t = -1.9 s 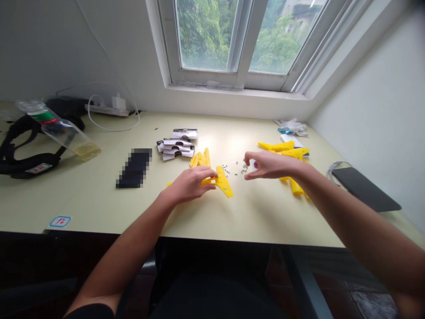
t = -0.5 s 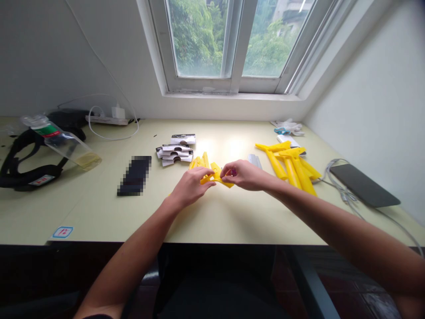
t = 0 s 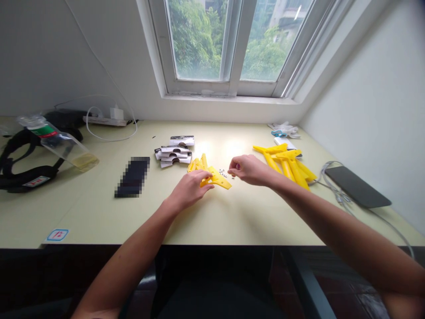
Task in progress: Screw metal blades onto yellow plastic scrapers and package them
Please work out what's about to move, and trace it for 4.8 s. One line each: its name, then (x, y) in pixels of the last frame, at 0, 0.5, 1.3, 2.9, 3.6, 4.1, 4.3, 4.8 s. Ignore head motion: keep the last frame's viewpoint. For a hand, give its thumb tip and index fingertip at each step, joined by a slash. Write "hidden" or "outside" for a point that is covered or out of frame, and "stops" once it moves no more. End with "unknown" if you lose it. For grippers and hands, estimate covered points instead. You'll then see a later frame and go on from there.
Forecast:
yellow plastic scraper: (205, 182) (205, 181) (272, 184) (279, 173) stops
screwdriver with clear purple handle: hidden hidden (317, 157) (236, 200) stops
left hand: (214, 186)/(214, 179) (213, 186)/(212, 180) (221, 186)/(223, 182) (191, 227)/(214, 232) (211, 185)/(219, 171) (213, 176)/(219, 166) (214, 170)/(218, 161) (214, 163)/(217, 154)
right hand: (230, 171)/(233, 174) (240, 170)/(239, 169) (284, 152)/(282, 153) (225, 200)/(222, 195) (225, 173)/(223, 174) (220, 175)/(219, 164) (220, 168)/(220, 159) (225, 150)/(222, 146)

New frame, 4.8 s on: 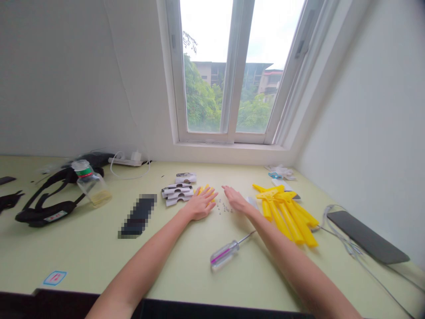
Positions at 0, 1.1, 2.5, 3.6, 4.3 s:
left hand: (215, 203)/(218, 194) (231, 217)/(232, 204) (226, 219)/(227, 206) unknown
right hand: (225, 190)/(223, 187) (237, 201)/(233, 201) (267, 209)/(276, 194) (284, 187)/(286, 184) unknown

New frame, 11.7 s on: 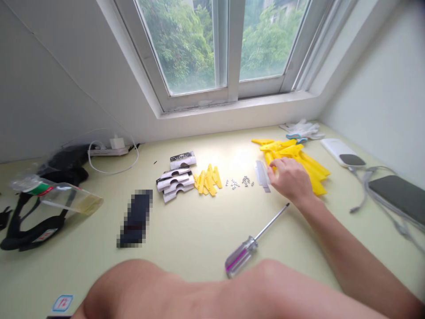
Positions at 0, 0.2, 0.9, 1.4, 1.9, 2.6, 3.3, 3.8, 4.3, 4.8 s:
yellow plastic scraper handle: hidden hidden (240, 181) (205, 205) (208, 207) (221, 212) (219, 221) (214, 220) (213, 220) (208, 210)
metal scraper blade: hidden hidden hidden (261, 176) (263, 179) (244, 189) (238, 193) (234, 188) (233, 187) (217, 179)
right hand: (272, 168)/(274, 168) (289, 167)/(292, 163) (249, 194)/(244, 199) (265, 180)/(257, 165) (265, 181)/(256, 166) (229, 181)/(226, 172) (224, 183)/(228, 183) (221, 181)/(229, 184) (220, 180)/(228, 182) (233, 170)/(233, 173)

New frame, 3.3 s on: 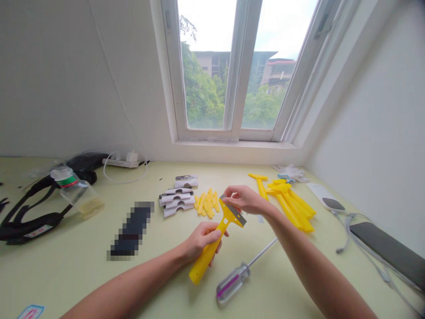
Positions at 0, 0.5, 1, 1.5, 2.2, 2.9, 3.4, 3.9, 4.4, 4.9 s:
yellow plastic scraper handle: (215, 237) (211, 235) (210, 235) (206, 226) (204, 224) (204, 226) (206, 229) stops
metal scraper blade: (234, 212) (231, 208) (230, 207) (218, 198) (210, 195) (210, 195) (214, 197) (219, 199) stops
small yellow clamp plate: hidden hidden hidden hidden hidden hidden (230, 181) (228, 184) (244, 191) (221, 198)
left hand: (222, 232)/(227, 237) (217, 229)/(226, 225) (215, 226)/(226, 223) (209, 218)/(216, 215) (207, 215)/(210, 213) (206, 215)/(210, 213) (208, 217)/(213, 214) (211, 221)/(216, 217) stops
right hand: (224, 200)/(226, 203) (221, 200)/(227, 205) (220, 198)/(226, 203) (231, 194)/(230, 197) (221, 208)/(218, 199) (221, 202)/(219, 203) (236, 178)/(234, 176) (234, 176)/(234, 174) (235, 182)/(234, 179) (219, 195)/(220, 197)

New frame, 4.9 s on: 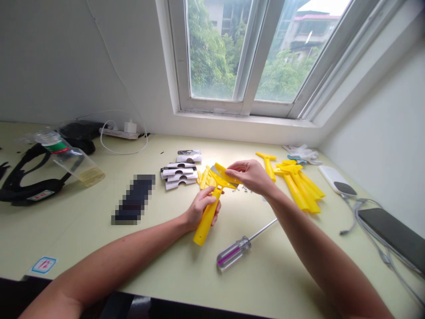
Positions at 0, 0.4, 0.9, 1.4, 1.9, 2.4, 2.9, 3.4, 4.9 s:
yellow plastic scraper handle: (211, 206) (210, 208) (209, 208) (207, 218) (205, 219) stops
metal scraper blade: (222, 176) (222, 175) (222, 173) (221, 178) (220, 183) (222, 186) (223, 189) stops
small yellow clamp plate: (227, 175) (224, 178) (224, 181) (219, 185) (220, 188) (222, 192) (223, 195) (225, 199) (219, 193)
left hand: (217, 198)/(221, 195) (216, 199)/(221, 195) (215, 199)/(221, 195) (219, 188)/(219, 194) (220, 189)/(218, 195) (225, 197)/(220, 200) (226, 199)/(221, 203) (227, 200)/(225, 204) (212, 187)/(220, 199)
right hand: (226, 172)/(226, 174) (225, 174)/(224, 178) (222, 178)/(226, 176) (218, 184)/(218, 189) (220, 183)/(218, 187) (223, 186)/(221, 189) (224, 189)/(225, 191) (228, 192)/(228, 194) (227, 193)/(223, 196)

